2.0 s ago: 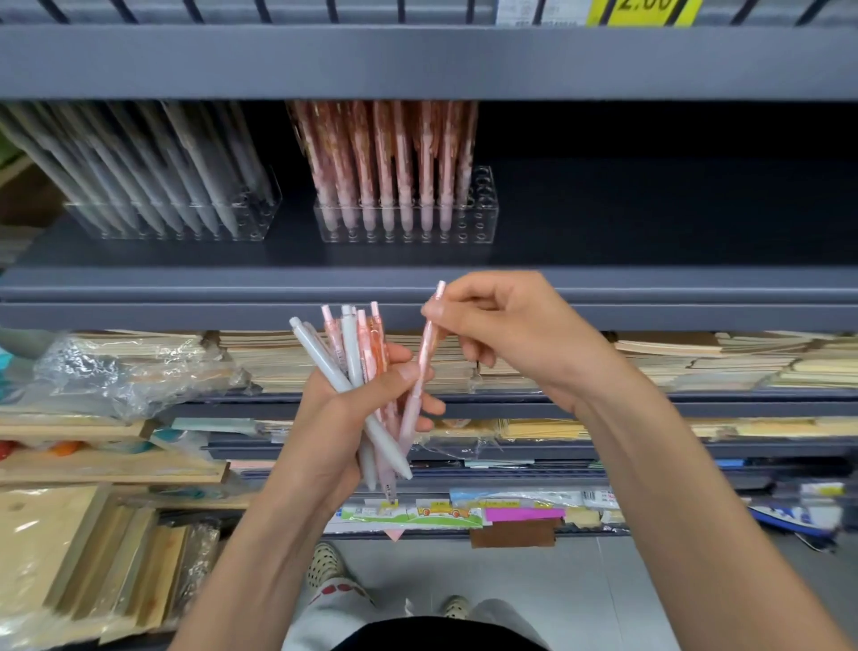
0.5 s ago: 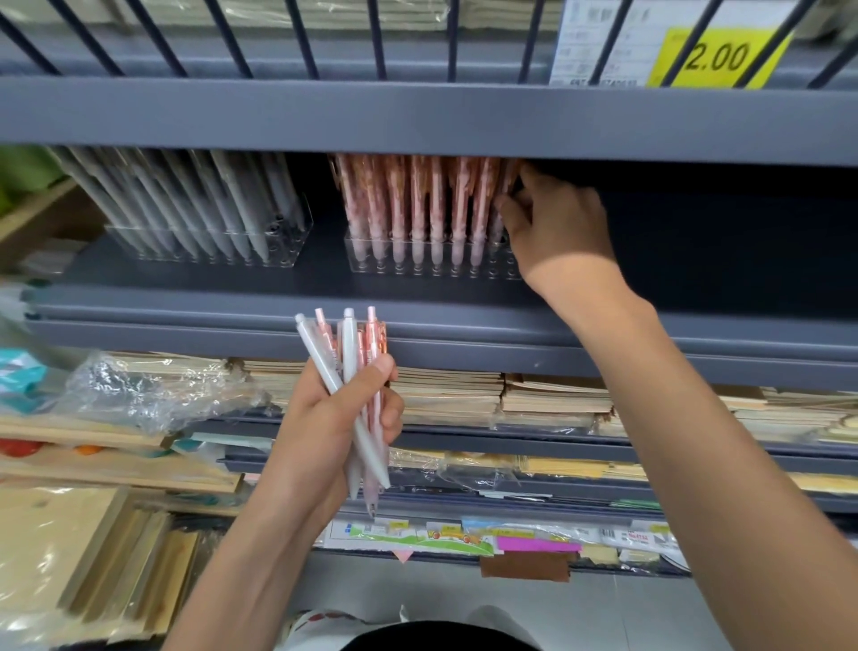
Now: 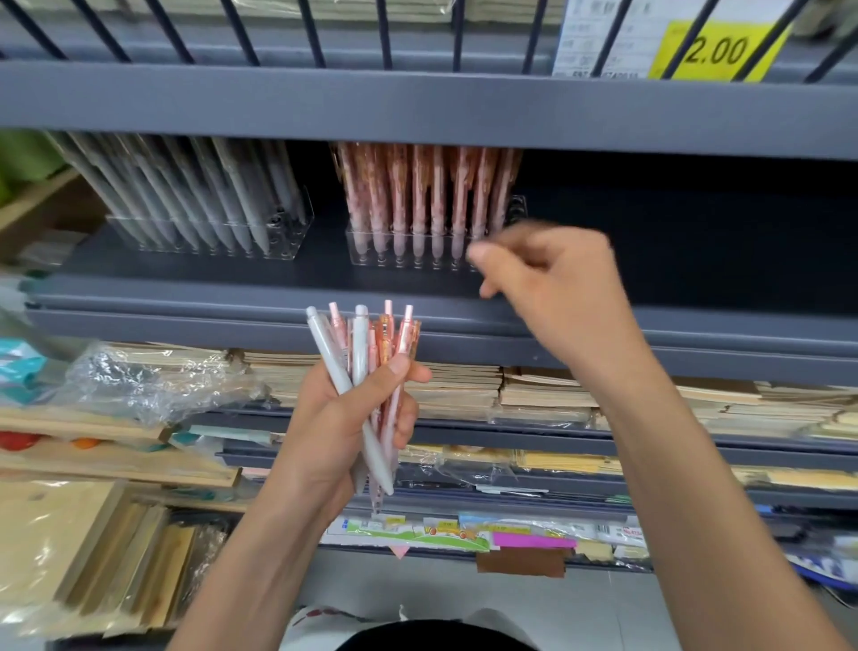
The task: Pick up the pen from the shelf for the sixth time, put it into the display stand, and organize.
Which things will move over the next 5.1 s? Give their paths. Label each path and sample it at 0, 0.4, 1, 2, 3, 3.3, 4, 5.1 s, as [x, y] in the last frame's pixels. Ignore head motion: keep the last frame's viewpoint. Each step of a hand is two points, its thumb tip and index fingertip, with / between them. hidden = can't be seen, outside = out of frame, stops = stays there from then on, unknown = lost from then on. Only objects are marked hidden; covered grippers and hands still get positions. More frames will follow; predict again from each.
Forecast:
bunch of pink and white pens: [365, 397] [384, 409] [379, 412] [341, 404] [363, 407] [367, 411] [358, 417] [415, 417]
pink pen: [398, 376] [426, 389] [552, 237] [509, 200] hidden hidden hidden hidden
pink pen: hidden hidden hidden [375, 377] [559, 220] [602, 169] hidden hidden
pink pen: hidden hidden hidden hidden hidden hidden [382, 397] [453, 402]
left hand: [405, 360]/[412, 366] [427, 374]/[447, 366] [408, 366]/[431, 368] [385, 372]/[402, 369] [389, 353]/[402, 347] [393, 362]/[404, 356] [389, 365]/[407, 368] [468, 376]/[482, 371]
right hand: [477, 245]/[472, 263] [436, 330]/[440, 335] [548, 243]/[546, 237] [500, 192]/[515, 193] [610, 187]/[614, 183] [644, 181]/[652, 147] [537, 135]/[541, 104] [480, 326]/[469, 331]

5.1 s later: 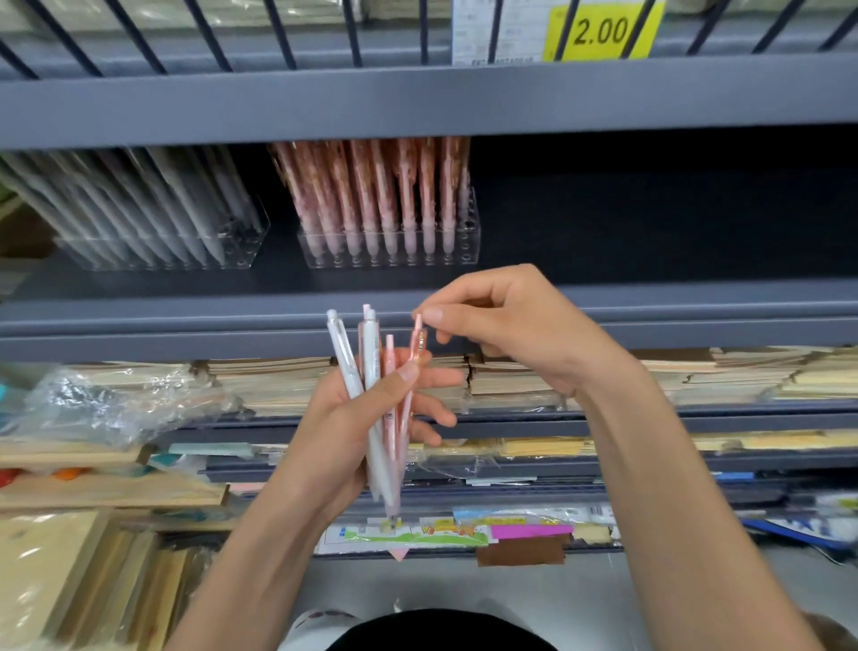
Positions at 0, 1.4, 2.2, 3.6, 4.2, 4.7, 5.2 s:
bunch of pink and white pens: [371, 409] [346, 420] [338, 439] [410, 445] [394, 429] [396, 407] [383, 397]
pink pen: [409, 392] [526, 175] [471, 180] hidden hidden hidden hidden
pink pen: hidden hidden [347, 409] [443, 400] [436, 362] [456, 299] [540, 179]
pink pen: hidden hidden [359, 441] [437, 441] [420, 426] [419, 403] [402, 390]
left hand: [420, 365]/[436, 359] [371, 367]/[383, 389] [358, 393]/[385, 377] [442, 405]/[476, 398] [429, 389]/[459, 378] [426, 361]/[450, 347] [401, 342]/[429, 356]
right hand: [429, 316]/[421, 322] [550, 181]/[547, 159] [476, 170]/[482, 141] [467, 333]/[452, 335] [464, 299]/[457, 298] [466, 290]/[462, 287] [540, 198]/[548, 172]

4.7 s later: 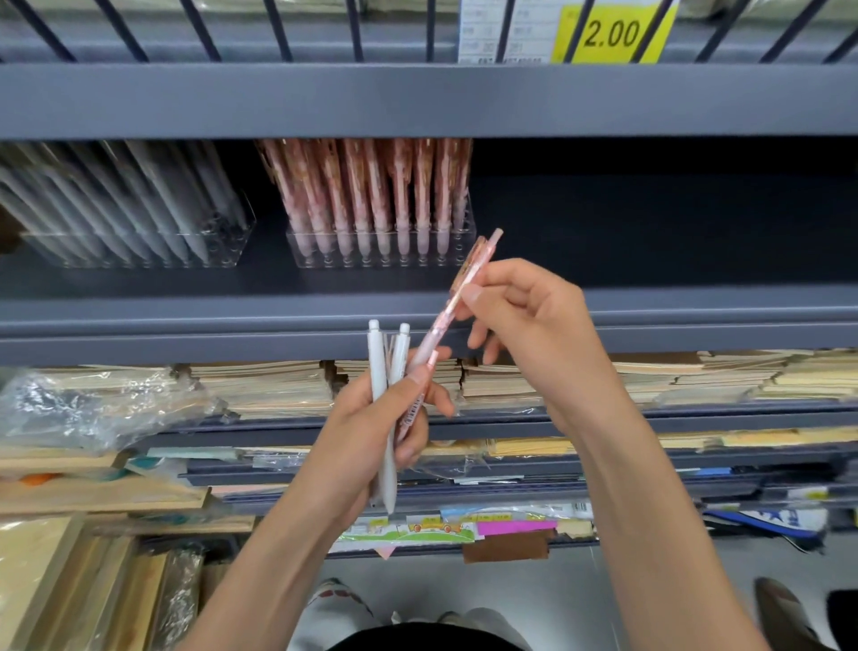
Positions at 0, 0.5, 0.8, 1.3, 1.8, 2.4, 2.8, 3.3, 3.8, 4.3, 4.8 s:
bunch of pink and white pens: [390, 413] [377, 403] [347, 407] [338, 405] [367, 408] [386, 406] [367, 400] [352, 412] [322, 421] [272, 408] hidden
pink pen: [453, 303] [539, 182] [488, 175] [467, 188] hidden hidden hidden hidden hidden hidden hidden
pink pen: [414, 409] [397, 395] [365, 402] [360, 390] [398, 395] [456, 327] [445, 310] [539, 181] [468, 190] [455, 203] hidden
left hand: [421, 366]/[445, 351] [395, 347]/[424, 360] [358, 345]/[383, 372] [359, 362]/[385, 365] [392, 360]/[415, 362] [418, 367]/[434, 369] [397, 353]/[419, 361] [372, 351]/[390, 384] [335, 369]/[351, 393] [270, 359]/[315, 386] [142, 328]/[201, 349]
right hand: [463, 294]/[459, 291] [538, 201]/[547, 175] [497, 169]/[494, 165] [478, 186]/[472, 169] [422, 325]/[420, 329] [498, 248]/[497, 259] [435, 324]/[431, 315] [528, 200]/[527, 180] [480, 190]/[482, 192] [471, 203]/[467, 186] [191, 290]/[198, 288]

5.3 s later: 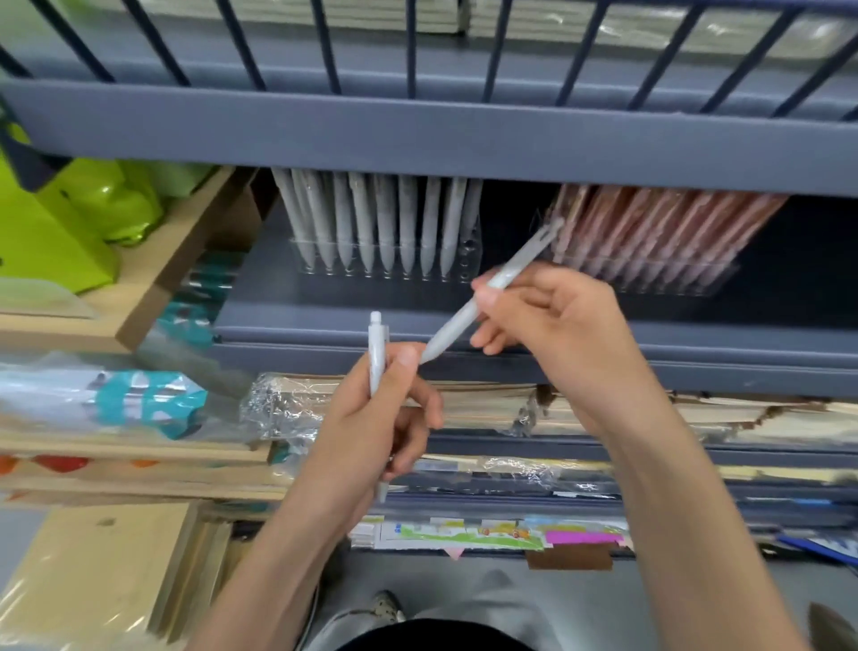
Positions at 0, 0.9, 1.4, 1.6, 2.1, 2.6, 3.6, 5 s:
white pen: [488, 293] [477, 207] hidden hidden hidden hidden hidden hidden
white pen: [378, 400] [374, 392] [391, 373] [422, 339] [549, 236] [480, 210] stops
left hand: [410, 344]/[433, 357] [377, 371]/[401, 363] [389, 360]/[400, 345] [399, 365]/[410, 349] [370, 340]/[371, 314] [364, 344]/[359, 308] [291, 233]/[273, 218] [338, 208]/[337, 214]
right hand: [481, 294]/[475, 293] [478, 185]/[486, 208] [428, 309]/[426, 304] [455, 290]/[456, 290] [524, 242]/[518, 245] [478, 202]/[494, 199] [472, 238]/[480, 232] [474, 238]/[477, 238]

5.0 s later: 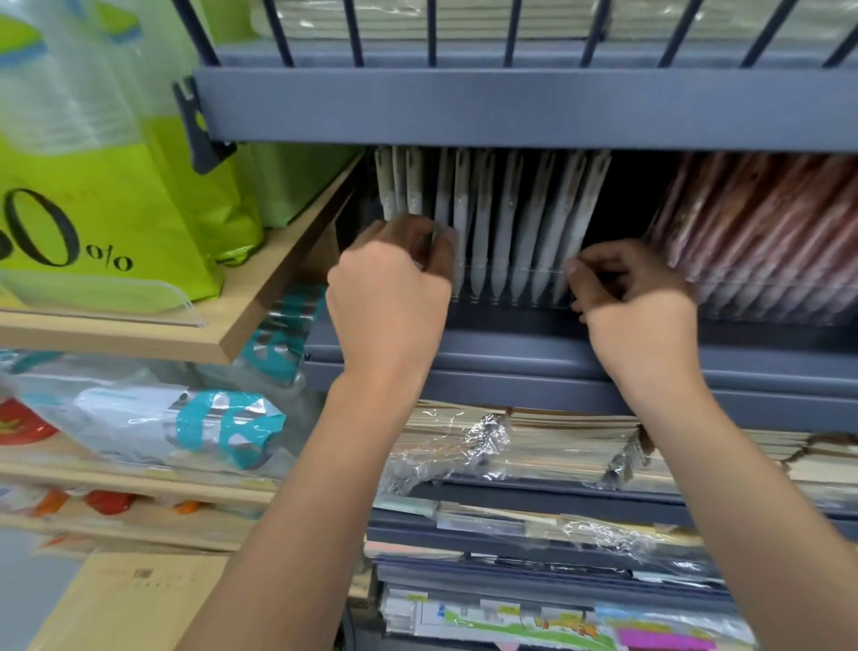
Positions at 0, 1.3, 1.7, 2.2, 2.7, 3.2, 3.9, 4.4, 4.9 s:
left hand: [444, 223]/[437, 231] [437, 220]/[435, 235] [436, 220]/[434, 229] [465, 218]/[462, 223] [463, 222]/[455, 227] [490, 227]/[484, 227] [490, 227]/[478, 231] [613, 283]/[619, 289] [665, 259]/[643, 243]
right hand: [572, 258]/[575, 258] [577, 258]/[581, 262] [575, 257]/[579, 261] [576, 257]/[579, 259] [576, 257]/[580, 261] [579, 258]/[580, 264] [581, 258]/[582, 258] [773, 284]/[768, 284] outside

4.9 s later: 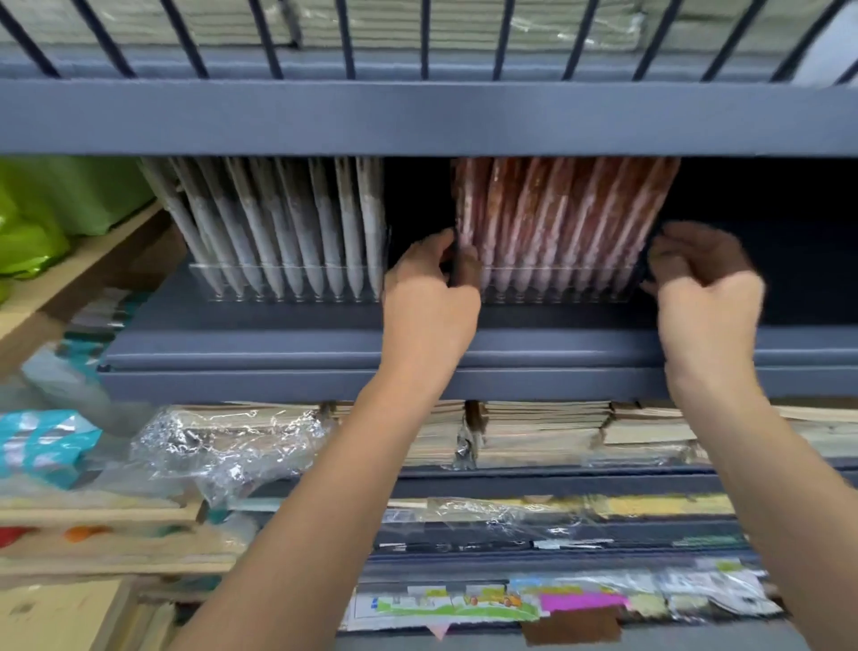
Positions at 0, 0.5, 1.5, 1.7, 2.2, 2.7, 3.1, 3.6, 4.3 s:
left hand: [461, 251]/[453, 236] [463, 256]/[461, 250] [477, 250]/[466, 251] [489, 247]/[479, 242] [490, 250]/[489, 247] [493, 243]/[488, 251] [521, 238]/[510, 248] [512, 249]/[511, 252] [534, 248]/[531, 258]
right hand: [662, 255]/[663, 232] [629, 245]/[639, 243] [639, 256]/[638, 243] [641, 254]/[641, 243] [640, 256]/[639, 246] stops

